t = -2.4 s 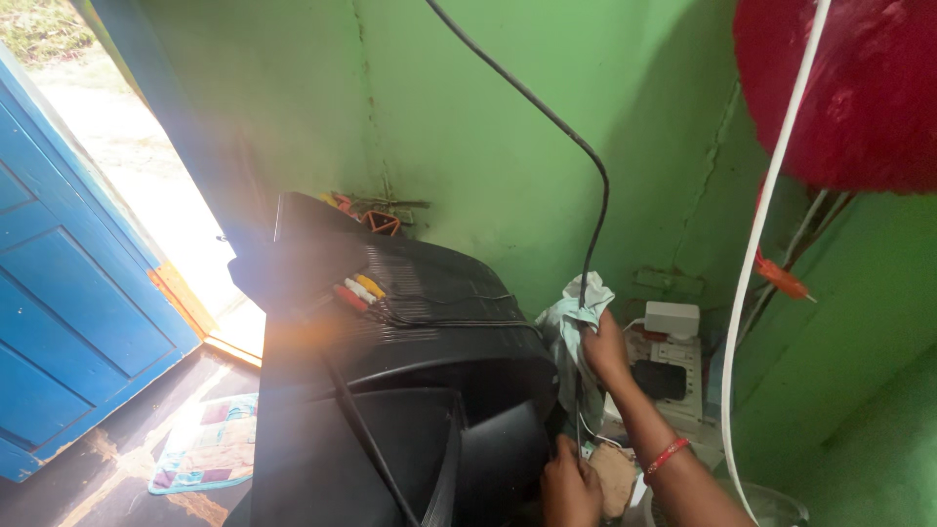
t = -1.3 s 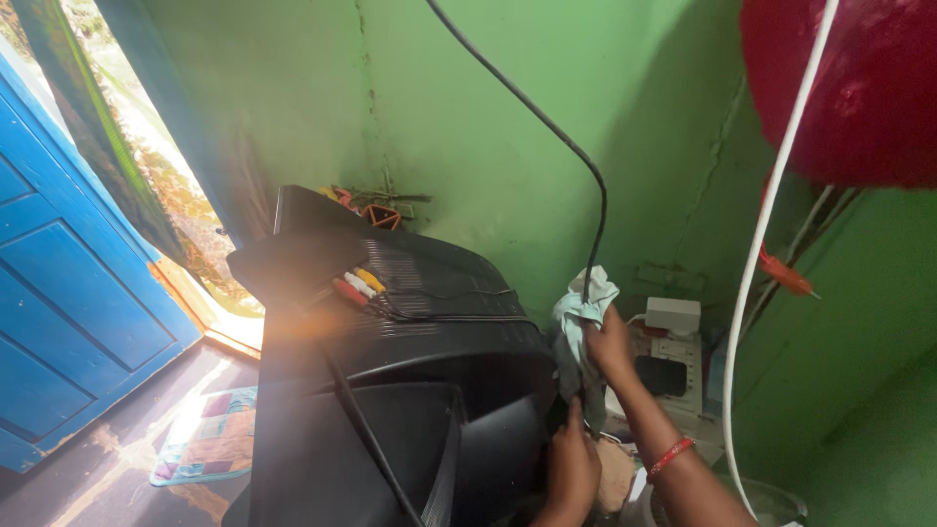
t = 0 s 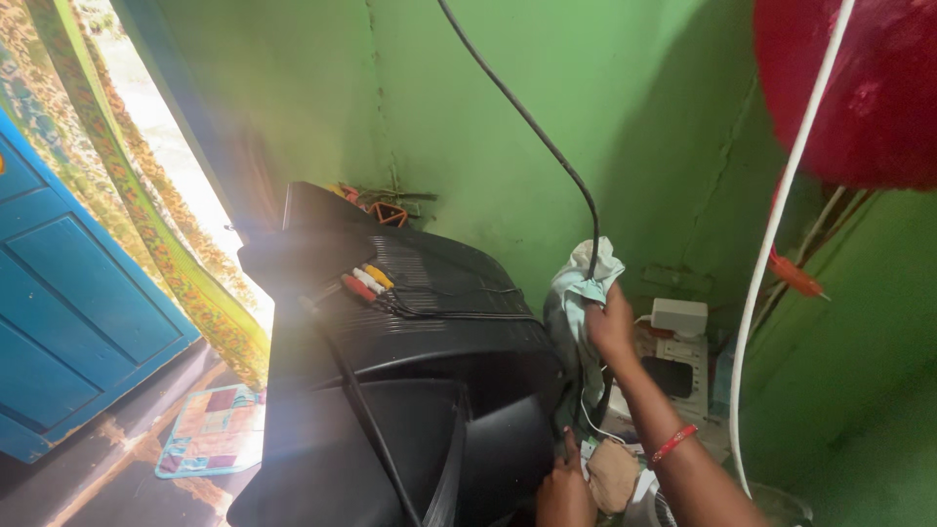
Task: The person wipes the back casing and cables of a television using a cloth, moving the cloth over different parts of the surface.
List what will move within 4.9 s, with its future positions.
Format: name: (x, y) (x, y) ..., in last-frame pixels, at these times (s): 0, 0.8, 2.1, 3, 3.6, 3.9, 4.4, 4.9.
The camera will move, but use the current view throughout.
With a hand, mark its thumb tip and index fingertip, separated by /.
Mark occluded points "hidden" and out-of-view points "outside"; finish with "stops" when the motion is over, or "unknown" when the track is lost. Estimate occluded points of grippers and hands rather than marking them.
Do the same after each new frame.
light green cloth: (580, 297) (582, 272) (582, 356) (598, 403) (612, 416) (608, 424) (586, 433) (570, 433)
long black cable: (570, 171) (550, 166) (571, 202) (622, 280) stops
left hand: (588, 476)/(562, 425) (577, 482)/(561, 438) (569, 481)/(559, 437) (560, 487)/(558, 451) (561, 492)/(555, 472) (564, 508)/(552, 470) (549, 483)/(526, 439) (534, 506)/(516, 471)
right hand: (592, 298)/(595, 275) (597, 276)/(595, 249) (587, 361)/(595, 337) (609, 412)/(630, 378) (626, 428)/(625, 394) (622, 445)/(620, 401) (619, 429)/(628, 397) (603, 458)/(619, 401)

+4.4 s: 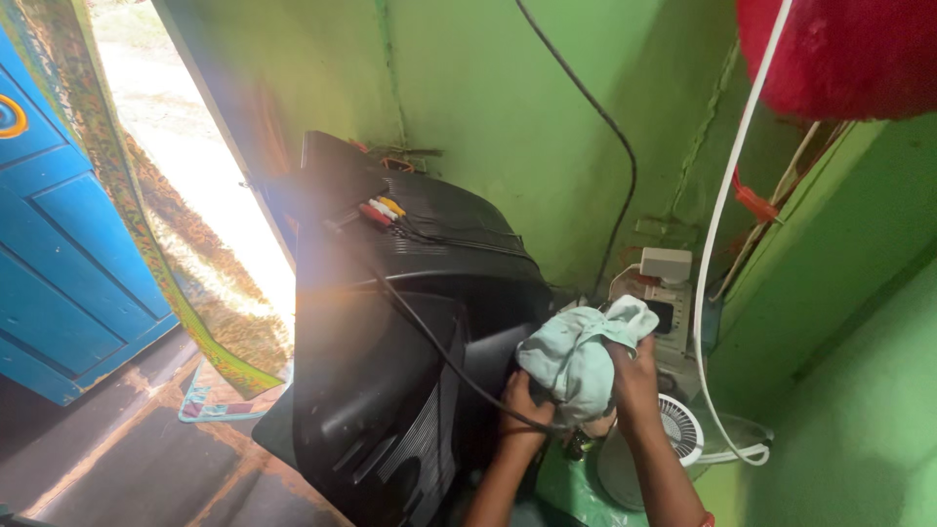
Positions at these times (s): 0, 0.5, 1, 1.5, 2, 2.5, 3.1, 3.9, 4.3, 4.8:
light green cloth: (581, 354) (567, 354) (542, 367) (525, 380) (542, 373) (585, 356) (571, 320) (577, 318) (583, 307) (582, 311)
left hand: (547, 402)/(527, 366) (534, 418)/(518, 391) (522, 378)/(500, 358) (526, 385)/(519, 371) (528, 376)/(525, 367) (563, 374)/(562, 357) (554, 347)/(558, 325) (573, 335)/(580, 316) (574, 331)/(581, 318) (553, 349)/(559, 337)
right hand: (610, 342)/(619, 318) (595, 369)/(611, 324) (561, 370)/(578, 350) (553, 369)/(546, 377) (543, 392)/(570, 345) (599, 354)/(611, 338) (582, 315)/(598, 290) (576, 280)/(575, 281) (585, 276)/(578, 263) (562, 285)/(552, 271)

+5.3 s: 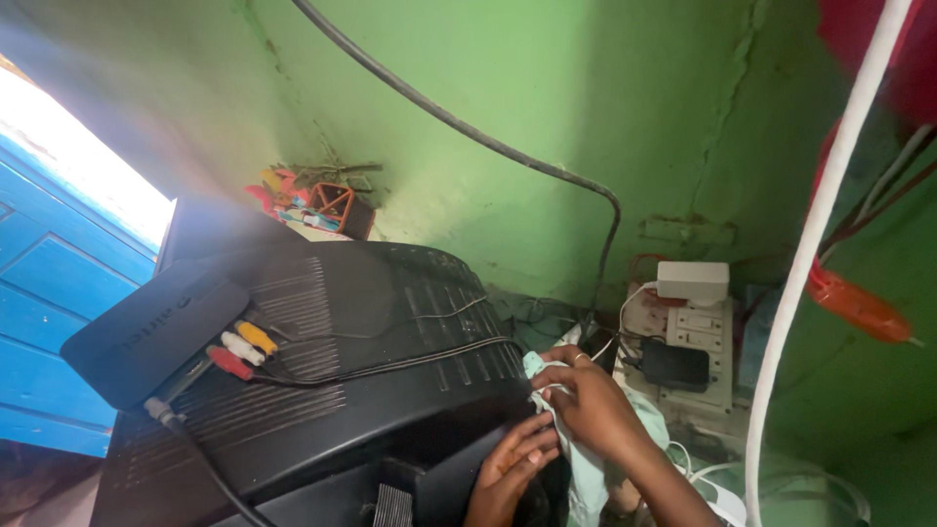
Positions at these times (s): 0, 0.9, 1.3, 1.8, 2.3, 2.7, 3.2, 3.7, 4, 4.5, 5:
light green cloth: (580, 432) (586, 458) (580, 442) (595, 450) (576, 403) (577, 399) (576, 424) (578, 440) (598, 443) (597, 452) (584, 460)
left hand: (536, 454)/(545, 421) (540, 459)/(552, 428) (554, 450)/(556, 415) (552, 456)/(559, 422) (552, 452)/(552, 418) (550, 453)/(553, 418) (551, 448)/(553, 409) (548, 443)/(554, 404) (551, 439)/(555, 396) (554, 439)/(554, 395) (561, 436)/(560, 391)
right hand: (546, 392)/(537, 387) (568, 413)/(542, 406) (571, 391)/(546, 374) (588, 404)/(559, 395) (553, 364)/(517, 339) (552, 364)/(516, 342) (565, 388)/(532, 363) (562, 410)/(531, 371) (558, 412)/(535, 369) (554, 422)/(532, 377) (542, 421)/(528, 379)

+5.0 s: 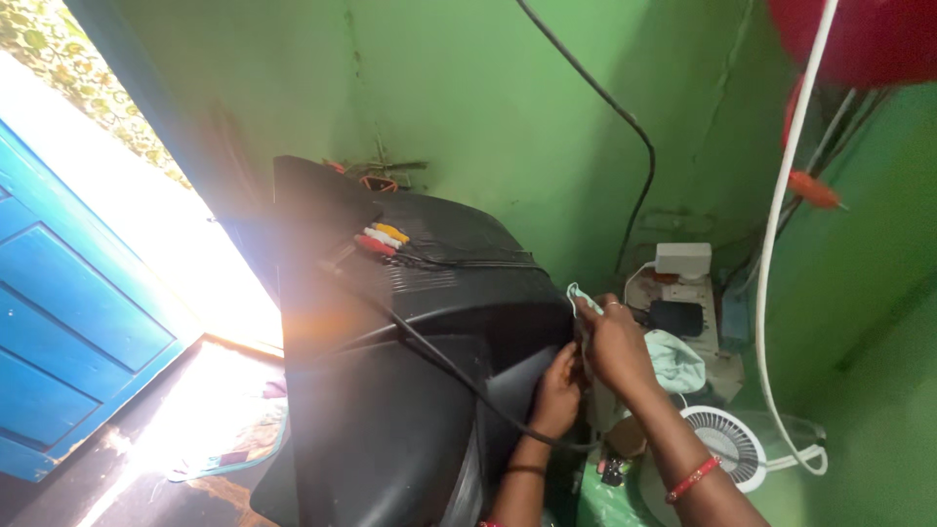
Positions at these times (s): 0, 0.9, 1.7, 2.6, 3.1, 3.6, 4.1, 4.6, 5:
light green cloth: (627, 356) (605, 372) (604, 378) (585, 303) (572, 302) (585, 345) stops
left hand: (583, 382)/(580, 342) (595, 376)/(587, 334) (599, 386)/(594, 366) (571, 407)/(567, 375) (556, 390)/(544, 352) (592, 409)/(570, 359) (583, 405)/(568, 359) (584, 405)/(571, 383) (587, 405)/(570, 374)
right hand: (589, 332)/(576, 299) (573, 335)/(582, 297) (581, 350)/(584, 311) (600, 292)/(595, 258) (565, 298)/(582, 263) (578, 337)/(576, 298) (572, 292)/(565, 293) (562, 283)/(556, 282) (561, 273)/(560, 280)

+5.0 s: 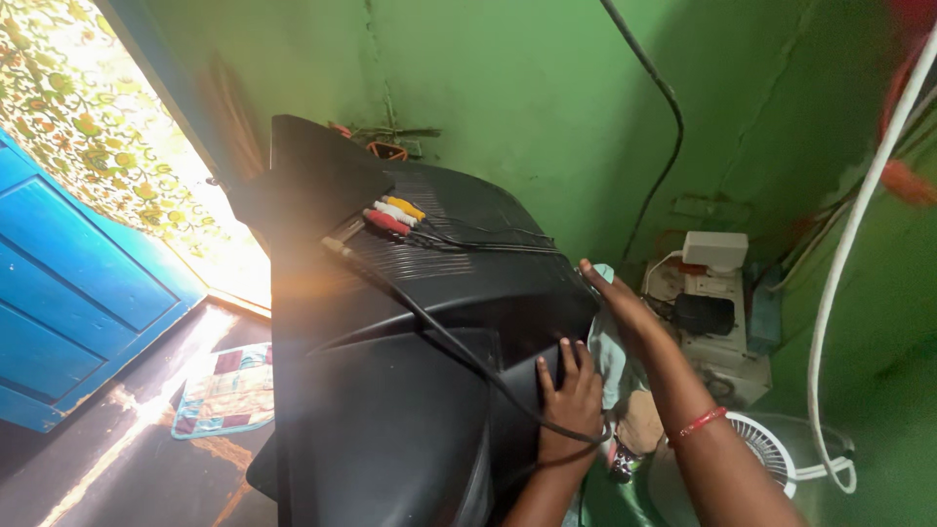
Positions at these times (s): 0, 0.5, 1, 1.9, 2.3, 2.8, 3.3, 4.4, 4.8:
light green cloth: (605, 337) (606, 336) (603, 332) (603, 323) (605, 324) (607, 317) (602, 247) (581, 241) (582, 247)
left hand: (603, 407)/(587, 372) (600, 401)/(587, 371) (598, 400)/(588, 372) (599, 410)/(587, 385) (599, 408)/(588, 386) (601, 409)/(593, 378) (604, 408)/(591, 383) (604, 400)/(588, 385) (594, 396)/(581, 397)
right hand: (586, 263)/(583, 269) (585, 270)/(583, 277) (584, 275)/(577, 277) (587, 280)/(584, 282) (588, 281)/(586, 281) (594, 282)/(590, 277) (590, 216)/(589, 197) (568, 214)/(569, 195) (563, 229)/(534, 199)

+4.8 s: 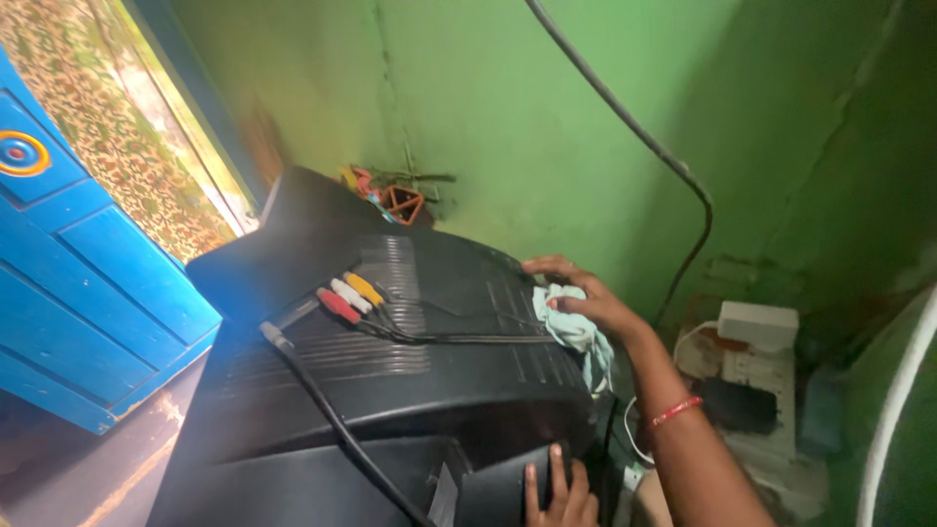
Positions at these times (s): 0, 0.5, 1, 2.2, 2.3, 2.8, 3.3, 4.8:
light green cloth: (574, 329) (581, 335) (579, 332) (597, 340) (599, 342) (602, 352) (613, 364) (643, 475)
black CRT television: (388, 403) (388, 403) (400, 391) (392, 409) (395, 411) (394, 417) (393, 420) (369, 422)
left hand: (590, 490)/(575, 489) (584, 464)/(572, 466) (585, 468)/(574, 470) (598, 508)/(588, 514) (601, 510)/(590, 514) outside outside outside
right hand: (553, 308)/(525, 270) (544, 306)/(516, 255) (528, 305)/(513, 257) (544, 313)/(535, 261) (544, 315)/(534, 263) (549, 323)/(545, 272) (564, 326)/(564, 275) (655, 415)/(668, 389)

